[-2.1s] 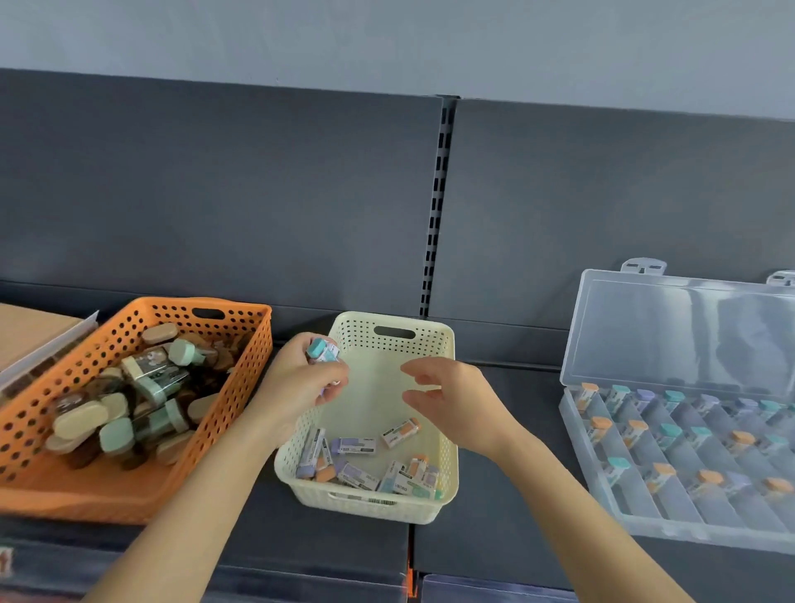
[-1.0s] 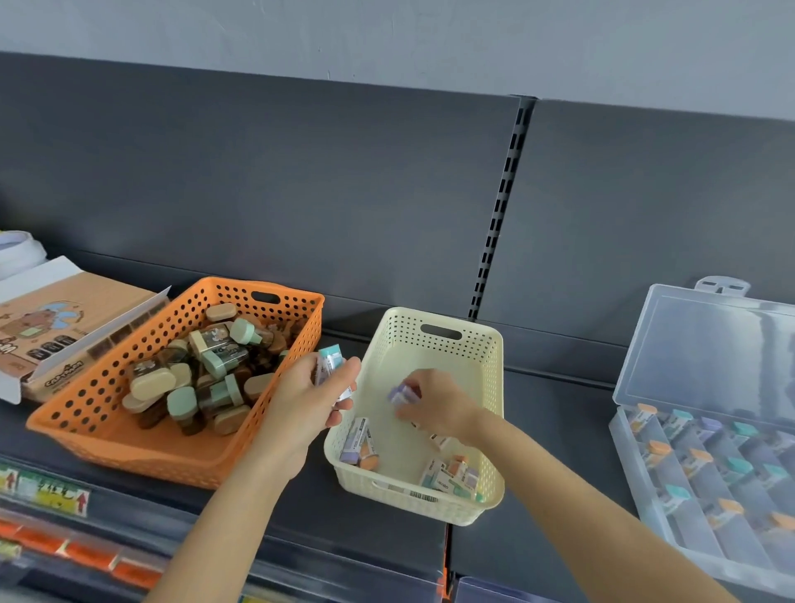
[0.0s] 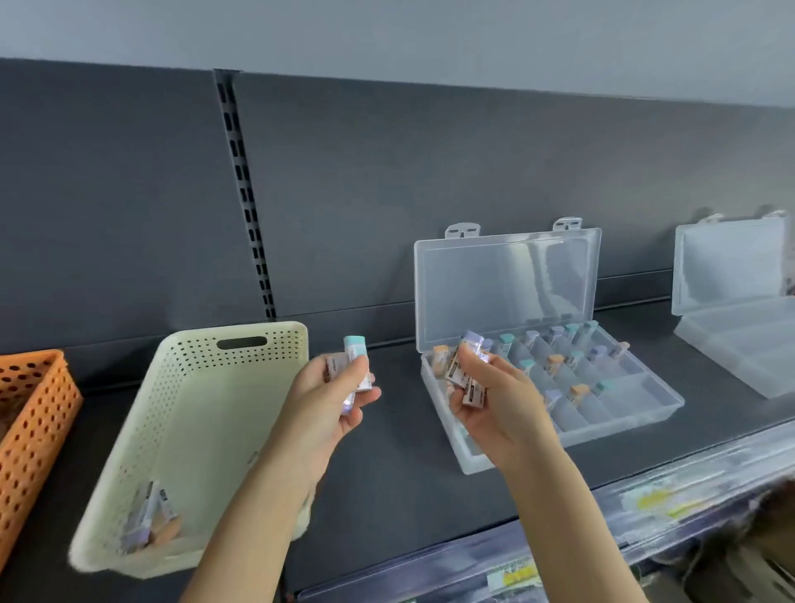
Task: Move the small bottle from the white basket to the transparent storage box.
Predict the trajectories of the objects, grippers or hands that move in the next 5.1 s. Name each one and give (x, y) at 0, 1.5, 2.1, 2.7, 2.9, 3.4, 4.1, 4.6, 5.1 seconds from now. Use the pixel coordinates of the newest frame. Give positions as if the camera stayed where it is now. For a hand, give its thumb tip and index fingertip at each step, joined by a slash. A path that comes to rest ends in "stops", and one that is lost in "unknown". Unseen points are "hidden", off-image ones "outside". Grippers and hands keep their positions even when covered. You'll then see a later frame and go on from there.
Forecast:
small bottle with teal cap: (358, 358) (602, 339) (608, 332) (605, 332) (604, 335) (607, 337) (624, 333) (631, 299) (600, 332)
small bottle with purple cap: (465, 358) (633, 377) (625, 385) stops
small bottle with purple cap: (477, 377) hidden hidden (671, 362) (665, 365) (643, 382) stops
small bottle with purple cap: (347, 393) (614, 357) (625, 352) (626, 354) (626, 357) (628, 359) (647, 343) (614, 346) (623, 334)
small bottle with purple cap: (335, 368) (581, 345) (590, 338) (588, 340) (588, 343) (590, 344) (611, 337) (580, 334) (588, 331)
left hand: (365, 357)/(366, 362) (600, 334)/(587, 336) (606, 327)/(589, 329) (600, 329)/(584, 329) (599, 331)/(582, 332) (603, 333)/(582, 332) (630, 330)/(607, 326) (587, 333)/(584, 327) (596, 339)/(591, 326)
right hand: (455, 351)/(457, 355) (627, 370)/(624, 372) (620, 374)/(615, 370) (662, 355)/(663, 346) (657, 360)/(657, 353) (644, 370)/(635, 369) (619, 321)/(606, 316) (631, 292)/(634, 285) (601, 326)/(597, 323)

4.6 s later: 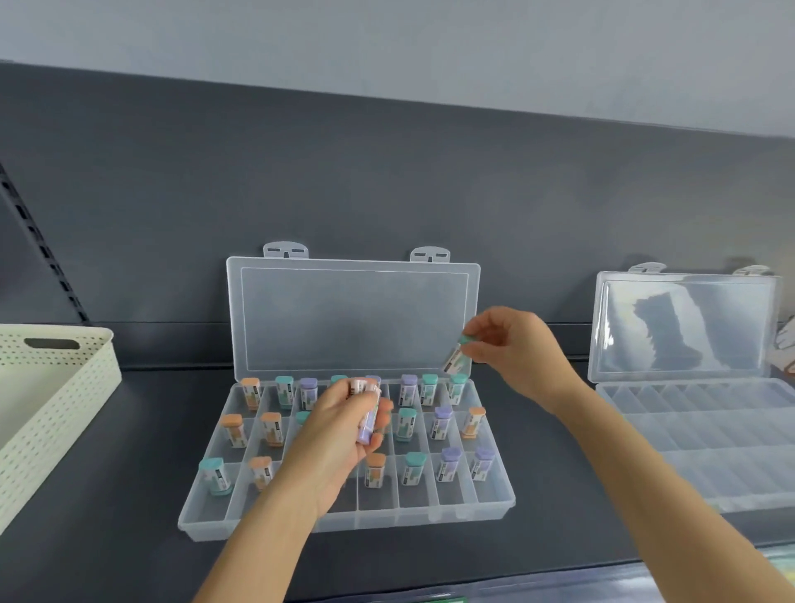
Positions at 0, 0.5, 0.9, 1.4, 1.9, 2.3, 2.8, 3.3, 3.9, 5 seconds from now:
small bottle with teal cap: (457, 356) (461, 389) (460, 389) (464, 395) hidden hidden hidden hidden hidden hidden
small bottle with purple cap: (368, 415) (390, 402) (396, 405) (419, 385) (410, 387) (408, 393) (413, 387) (413, 387) (413, 387) hidden
small bottle with purple cap: (356, 392) (370, 390) (373, 392) (395, 367) (357, 352) (353, 376) (372, 386) (374, 390) (376, 391) hidden
left hand: (378, 391)/(384, 383) (387, 400)/(394, 383) (392, 404)/(394, 386) (416, 376)/(421, 368) (360, 350)/(368, 357) (352, 372)/(352, 361) (373, 375)/(376, 370) (374, 380)/(367, 378) (352, 390)/(339, 337) outside
right hand: (465, 347)/(467, 339) (465, 383)/(464, 378) (458, 381)/(456, 368) (425, 369)/(421, 359) (417, 369)/(410, 368) (414, 379)/(406, 379) (422, 349)/(410, 342) (420, 355)/(407, 349) (397, 379)/(392, 347) outside

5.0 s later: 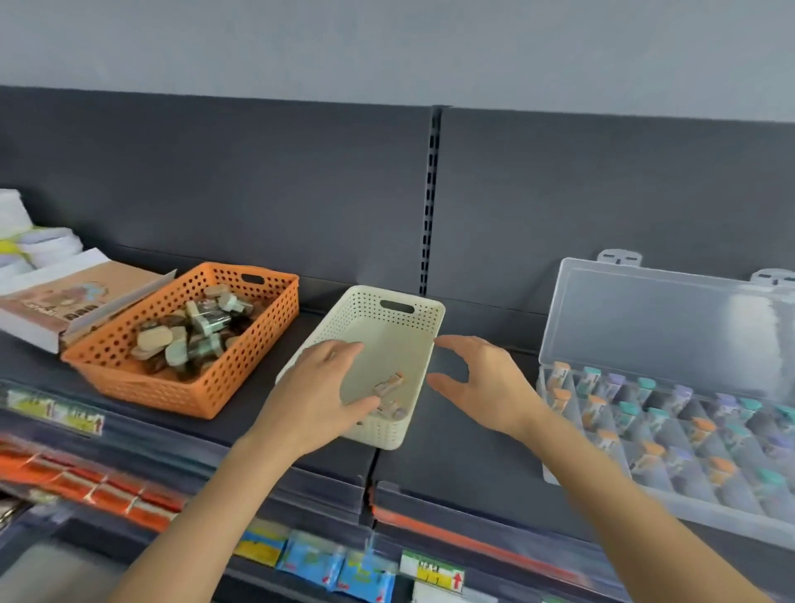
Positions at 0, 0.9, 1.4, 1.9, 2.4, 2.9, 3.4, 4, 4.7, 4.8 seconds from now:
small bottle with teal cap: hidden (365, 413) (374, 416) (370, 358) (426, 294) (440, 318) (438, 321) (436, 321) (437, 332) (438, 335)
small bottle with teal cap: hidden hidden hidden hidden (420, 320) (430, 343) (426, 346) (426, 346) (423, 357) (424, 360)
small bottle with orange cap: hidden hidden hidden (376, 381) (383, 376) (388, 372) (393, 368) (384, 343) (372, 312) (377, 313)
small bottle with purple cap: hidden hidden hidden (391, 415) (391, 415) (392, 421) (388, 380) (385, 367) (374, 314) (379, 312)
left hand: (383, 393)/(365, 332) (335, 365)/(337, 323) (349, 375)/(363, 337) (349, 376)/(363, 339) (392, 365)/(392, 356) (410, 415)/(402, 391) (390, 403)/(387, 370) (381, 379)/(383, 373) (386, 319)/(389, 319) (392, 314)/(393, 318)
right hand: (427, 373)/(434, 331) (382, 425)/(354, 407) (380, 426)/(368, 411) (380, 367)/(372, 359) (419, 314)/(413, 306) (430, 335)/(425, 324) (427, 334)/(426, 325) (426, 335)/(425, 324) (425, 345)/(432, 332) (426, 348)/(433, 332)

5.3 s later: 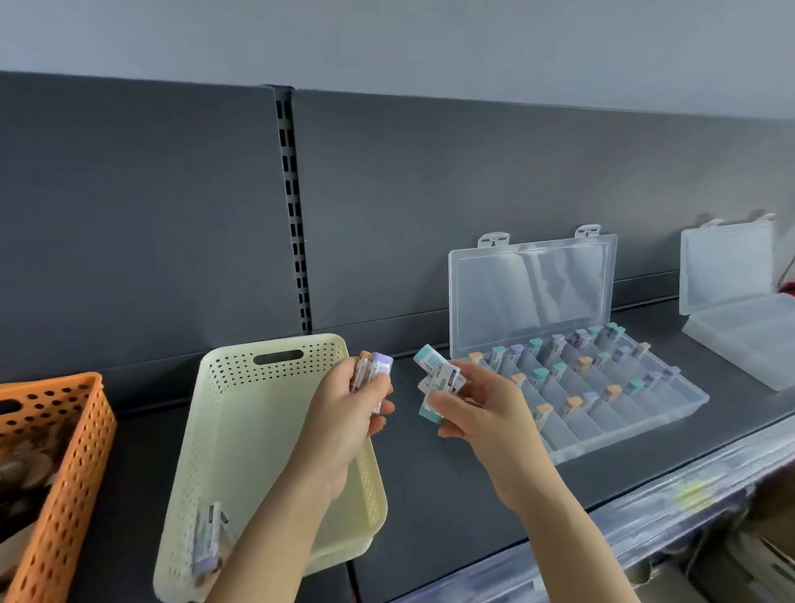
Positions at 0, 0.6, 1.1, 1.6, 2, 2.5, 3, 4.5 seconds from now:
small bottle with teal cap: (439, 367) (592, 351) (586, 356) (570, 347) (590, 330) (589, 331) (581, 335) (578, 337)
small bottle with teal cap: (434, 407) hidden hidden (633, 337) (647, 311) (618, 327) (609, 336) (608, 330)
small bottle with orange cap: (430, 385) hidden hidden (651, 356) (663, 326) hidden hidden (622, 365)
small bottle with orange cap: (361, 370) (546, 353) (571, 363) (559, 352) (582, 334) (583, 336) (576, 340) (572, 340)
small bottle with purple cap: (379, 374) (566, 365) (580, 369) (568, 359) (594, 340) (598, 342) (593, 347) (587, 347)
left hand: (382, 369)/(386, 361) (564, 354)/(561, 368) (593, 365)/(567, 361) (575, 358)/(566, 359) (594, 336)/(585, 337) (595, 338)/(583, 339) (590, 341)/(570, 341) (586, 341)/(564, 342)
right hand: (432, 394)/(429, 367) (592, 359)/(579, 366) (593, 360)/(581, 367) (629, 338)/(623, 356) (641, 308)/(637, 309) (609, 322)/(616, 319) (596, 329)/(604, 325) (610, 357)/(601, 356)

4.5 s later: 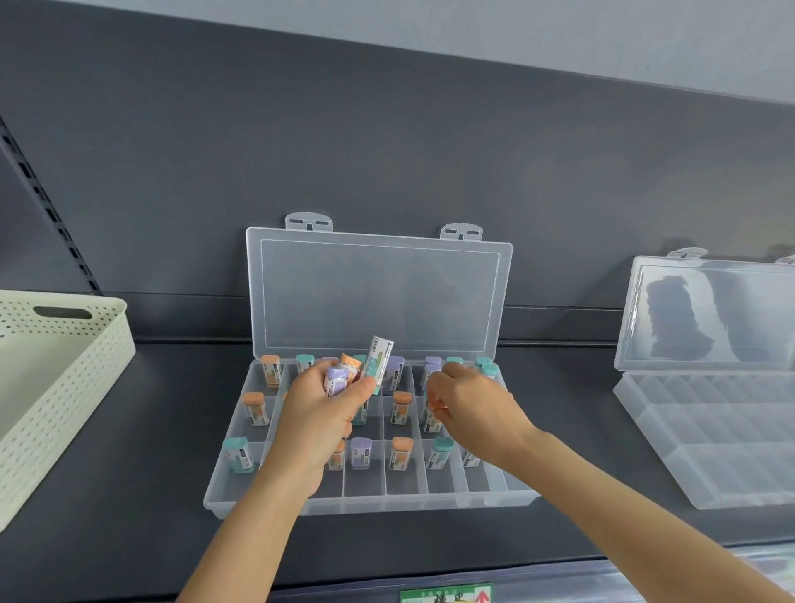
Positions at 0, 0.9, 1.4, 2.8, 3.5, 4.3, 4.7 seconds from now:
small bottle with teal cap: (375, 364) (340, 365) (358, 369) stops
small bottle with orange cap: (349, 367) (311, 365) (290, 366) (358, 376) (400, 414) stops
small bottle with purple cap: (335, 379) (301, 376) (269, 378) (327, 384) (341, 378) (315, 354) (325, 366)
left hand: (370, 372)/(357, 367) (337, 372)/(326, 370) (298, 373)/(295, 364) (356, 386)/(361, 380) (349, 371)/(359, 366) (320, 349)/(325, 348) (329, 353)/(326, 358)
right hand: (443, 401)/(434, 397) (351, 354)/(348, 346) (363, 346)/(360, 349) (370, 357)/(369, 352) (408, 393)/(402, 401) (397, 363)/(392, 357) (381, 361)/(376, 351)

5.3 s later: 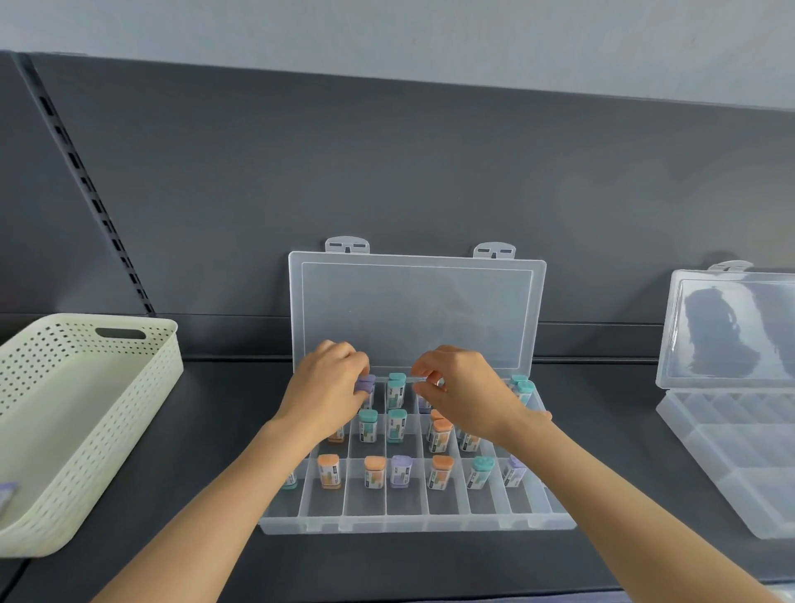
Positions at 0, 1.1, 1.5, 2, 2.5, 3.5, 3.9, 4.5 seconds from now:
left hand: (373, 379)/(367, 371) (298, 429)/(274, 355) (64, 490)/(58, 398) outside outside outside outside outside
right hand: (416, 375)/(409, 365) (321, 417)/(316, 367) (148, 449)/(179, 386) outside/(18, 383) outside outside outside outside

